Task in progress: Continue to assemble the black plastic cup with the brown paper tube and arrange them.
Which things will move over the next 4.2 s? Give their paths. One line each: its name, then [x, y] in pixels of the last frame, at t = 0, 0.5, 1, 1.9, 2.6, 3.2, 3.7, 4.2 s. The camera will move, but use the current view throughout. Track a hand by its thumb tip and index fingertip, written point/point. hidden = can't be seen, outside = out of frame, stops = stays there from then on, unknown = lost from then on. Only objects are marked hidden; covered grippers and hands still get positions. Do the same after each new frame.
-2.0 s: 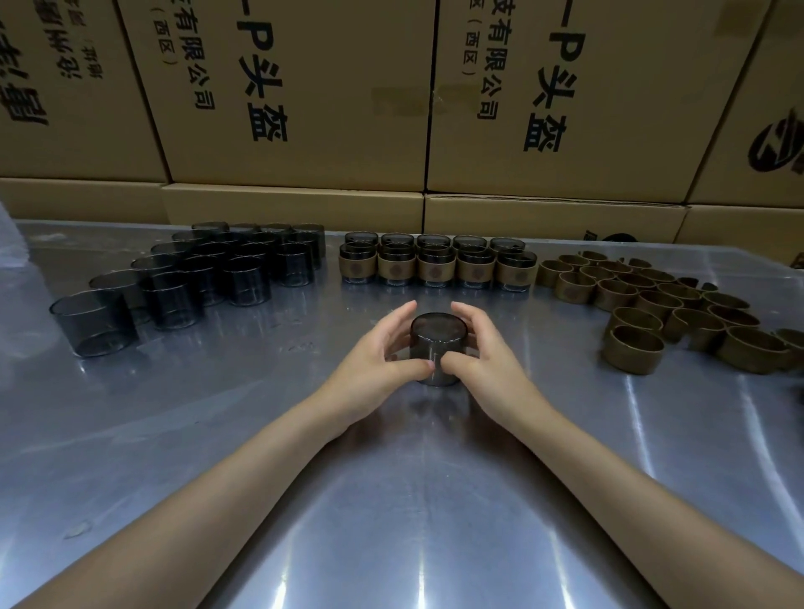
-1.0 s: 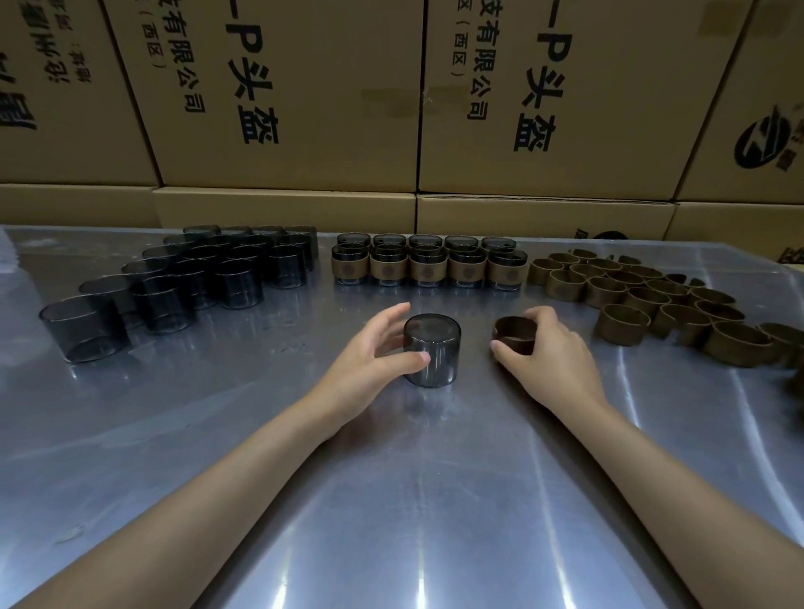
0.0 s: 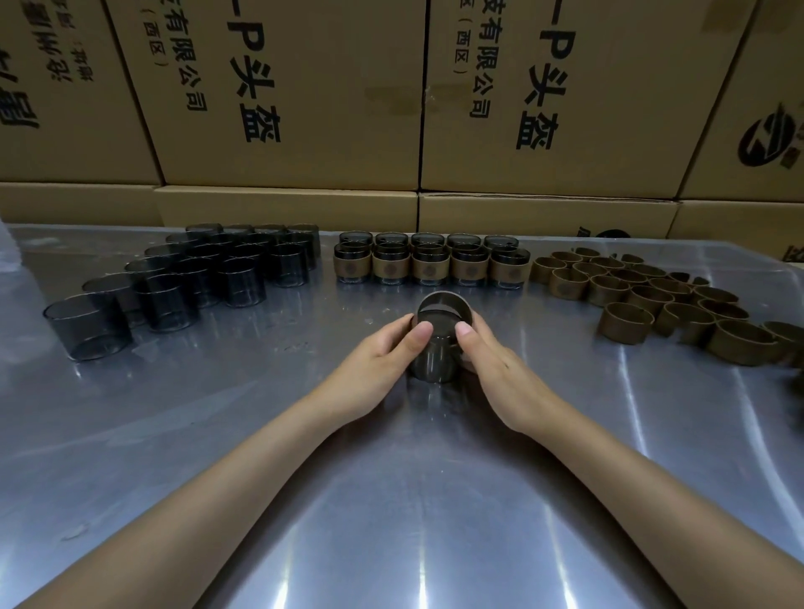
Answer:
smoky black plastic cup: [436, 348] [436, 342] [422, 331] [428, 322] [442, 334] [428, 359] [439, 384] [436, 380]
brown paper tube sleeve: [443, 318] [446, 309] [429, 301] [431, 308] [442, 340] [428, 335] [437, 367] [436, 368]
left hand: [430, 322]/[451, 319] [431, 312]/[451, 297] [408, 313]/[423, 298] [409, 305]/[430, 309] [418, 332]/[452, 334] [399, 293]/[434, 328] [404, 290]/[427, 357] [404, 289]/[409, 360]
right hand: [456, 317]/[439, 294] [465, 312]/[435, 313] [449, 310]/[429, 309] [446, 316]/[433, 306] [468, 331]/[421, 316] [454, 288]/[417, 321] [454, 288]/[455, 351] [456, 292]/[451, 354]

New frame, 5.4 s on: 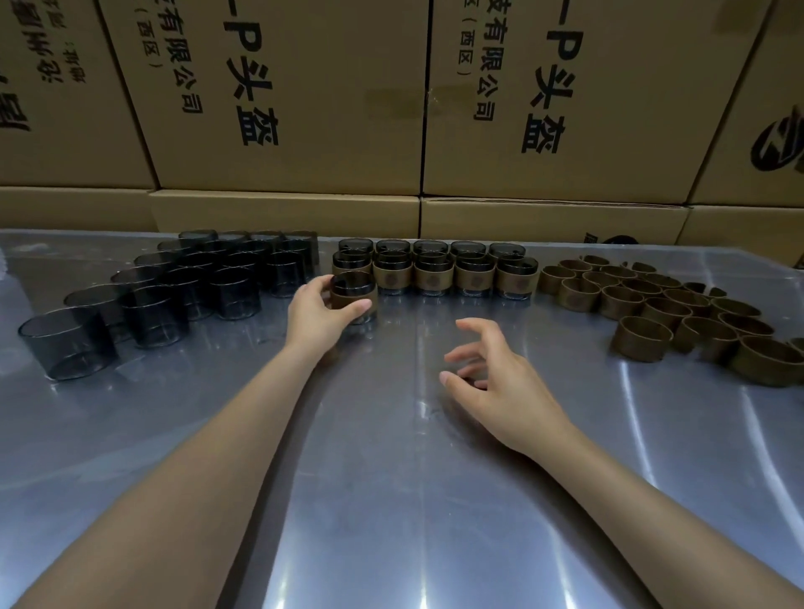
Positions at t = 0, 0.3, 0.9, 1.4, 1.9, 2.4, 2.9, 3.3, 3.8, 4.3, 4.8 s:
smoky black plastic cup: [69, 343] [69, 343] [69, 343] [69, 343] [82, 350] [450, 372] [463, 348] [448, 361] [465, 346] [454, 354] [446, 359]
left hand: [368, 298]/[337, 276] [362, 288]/[327, 268] [358, 291]/[312, 264] [244, 346]/[235, 309] [155, 344]/[122, 362] [484, 359]/[459, 397] [491, 363]/[452, 296] [489, 346]/[445, 323] [434, 321]/[459, 306] [496, 374]/[448, 320] [473, 319]/[451, 323]
right hand: [439, 371]/[452, 319] [440, 371]/[449, 323] [440, 372]/[446, 327] [446, 372]/[445, 333] [446, 370]/[444, 333] [430, 404]/[429, 382] [441, 382]/[451, 322] [425, 400]/[429, 320] [430, 389]/[449, 321] [436, 392]/[442, 325] [421, 395]/[441, 321]

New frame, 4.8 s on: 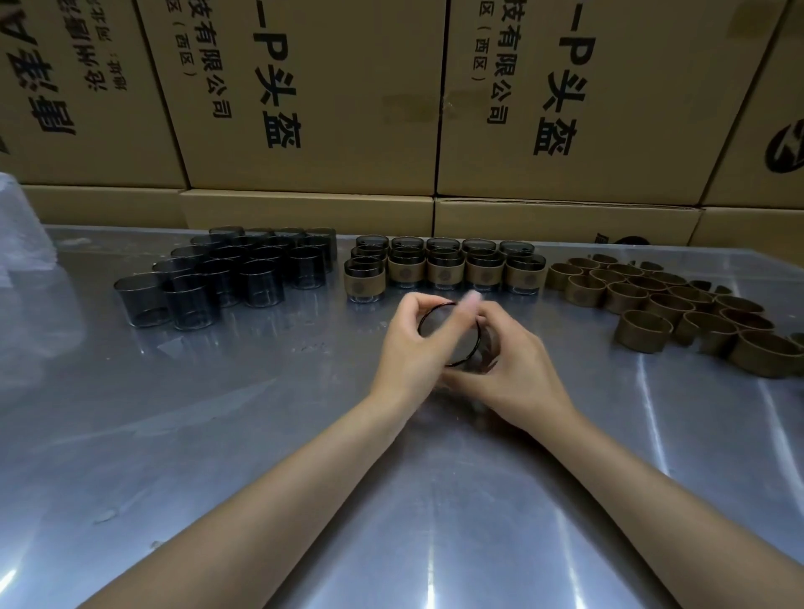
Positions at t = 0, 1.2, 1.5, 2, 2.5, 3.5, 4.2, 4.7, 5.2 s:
smoky black plastic cup: [454, 337] [458, 327] [456, 330] [477, 320] [459, 330] [451, 320] [451, 328] [441, 331] [450, 347]
left hand: [479, 303]/[459, 308] [437, 289]/[453, 308] [477, 293]/[460, 308] [484, 331]/[488, 306] [451, 291]/[449, 310] [438, 293]/[440, 306] [434, 350]/[436, 290] [446, 328]/[431, 298] [458, 334]/[438, 301]
right hand: [430, 373]/[450, 306] [427, 357]/[452, 294] [426, 361]/[448, 295] [441, 343]/[458, 303] [424, 363]/[443, 301] [462, 345]/[468, 291] [463, 315]/[458, 305] [452, 361]/[457, 311] [491, 351]/[487, 308]

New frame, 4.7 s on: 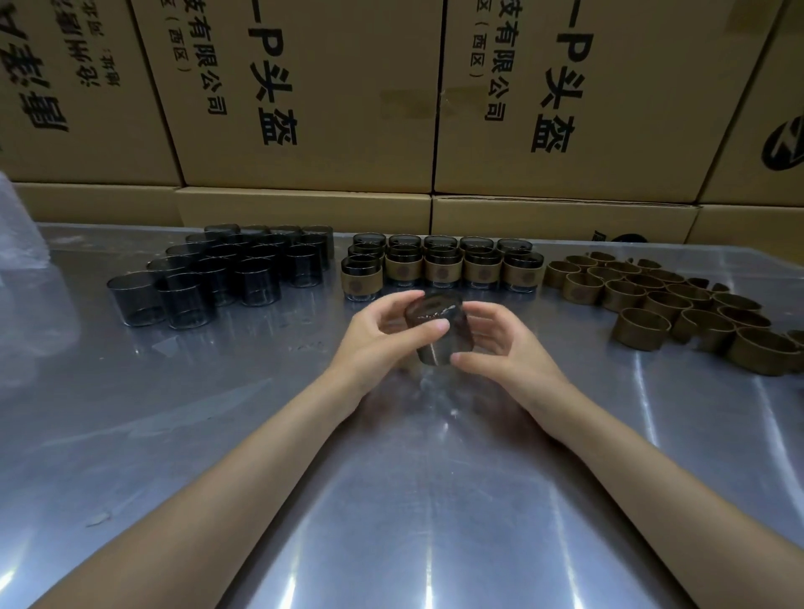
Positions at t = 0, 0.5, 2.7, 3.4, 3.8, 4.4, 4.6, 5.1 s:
smoky black plastic cup: [438, 329] [448, 346] [442, 339] [444, 341] [446, 325] [464, 326] [467, 329] [457, 322]
brown paper tube sleeve: [641, 329] [641, 329] [461, 315] [452, 306] [450, 296] [467, 297] [470, 299] [461, 304]
left hand: [444, 327]/[429, 296] [456, 332]/[436, 299] [448, 318]/[440, 298] [447, 308]/[457, 303] [437, 288]/[468, 300] [445, 292]/[477, 302] [443, 294]/[480, 303] [442, 301]/[450, 303]
right hand: [450, 360]/[455, 309] [489, 349]/[485, 306] [441, 336]/[462, 301] [467, 299]/[433, 296] [471, 296]/[449, 295] [495, 291]/[470, 289] [502, 287]/[478, 283] [484, 296]/[450, 297]

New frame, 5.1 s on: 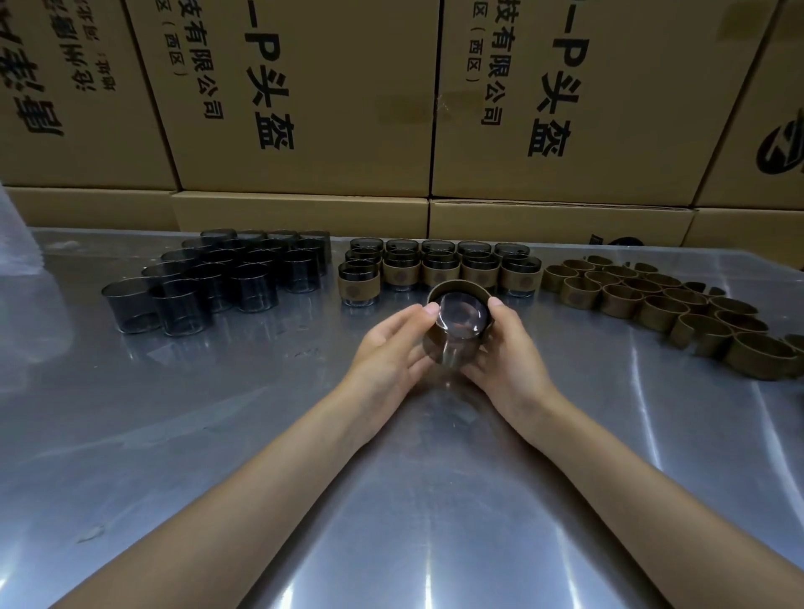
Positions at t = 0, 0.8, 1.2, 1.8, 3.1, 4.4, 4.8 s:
smoky black plastic cup: [455, 329] [464, 330] [462, 369] [458, 373] [412, 289] [404, 284] [396, 285]
brown paper tube sleeve: [459, 311] [464, 338] [462, 343] [458, 349] [415, 294] [408, 289] [397, 290]
left hand: [440, 308]/[448, 309] [441, 330]/[470, 334] [438, 289]/[456, 342] [423, 291]/[448, 348] [423, 307]/[399, 282] [417, 300]/[409, 265] [291, 329]/[279, 295]
right hand: [481, 302]/[448, 304] [503, 329]/[454, 321] [476, 291]/[457, 337] [482, 284]/[460, 344] [475, 310]/[453, 326] [467, 317]/[452, 330] [462, 328]/[450, 330]

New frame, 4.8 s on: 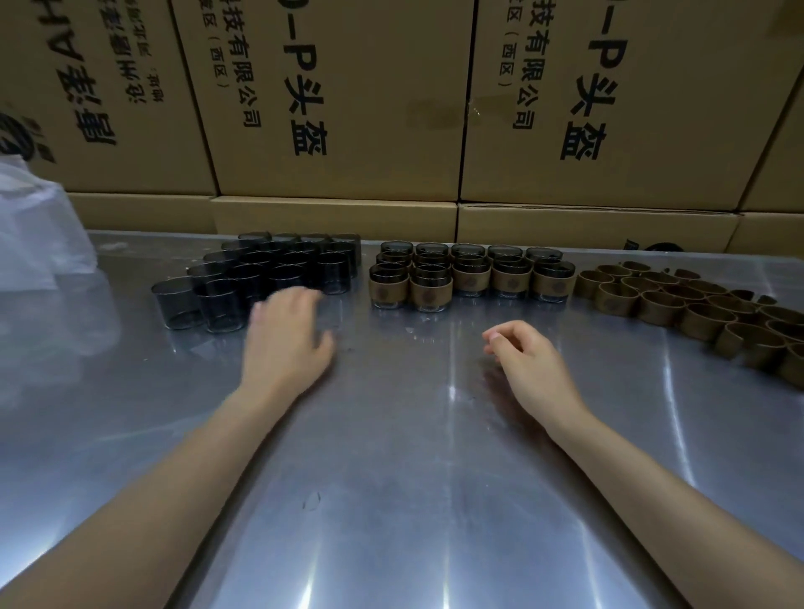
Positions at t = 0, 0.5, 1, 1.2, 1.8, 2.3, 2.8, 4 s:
smoky black plastic cup: [224, 305] [247, 315] [461, 349] [474, 341] [465, 338] [471, 333] [468, 336] [469, 323]
left hand: [325, 329]/[313, 295] [295, 325]/[283, 292] [505, 368]/[493, 342] [507, 352]/[489, 300] [502, 342]/[466, 310] [449, 302]/[473, 297] [498, 358]/[467, 308] [419, 287]/[481, 315]
right hand: [494, 331]/[482, 333] [489, 333]/[478, 334] [444, 378]/[453, 338] [453, 367]/[464, 315] [448, 375]/[457, 310] [448, 376]/[466, 310] [450, 379]/[464, 321] [435, 358]/[459, 301]

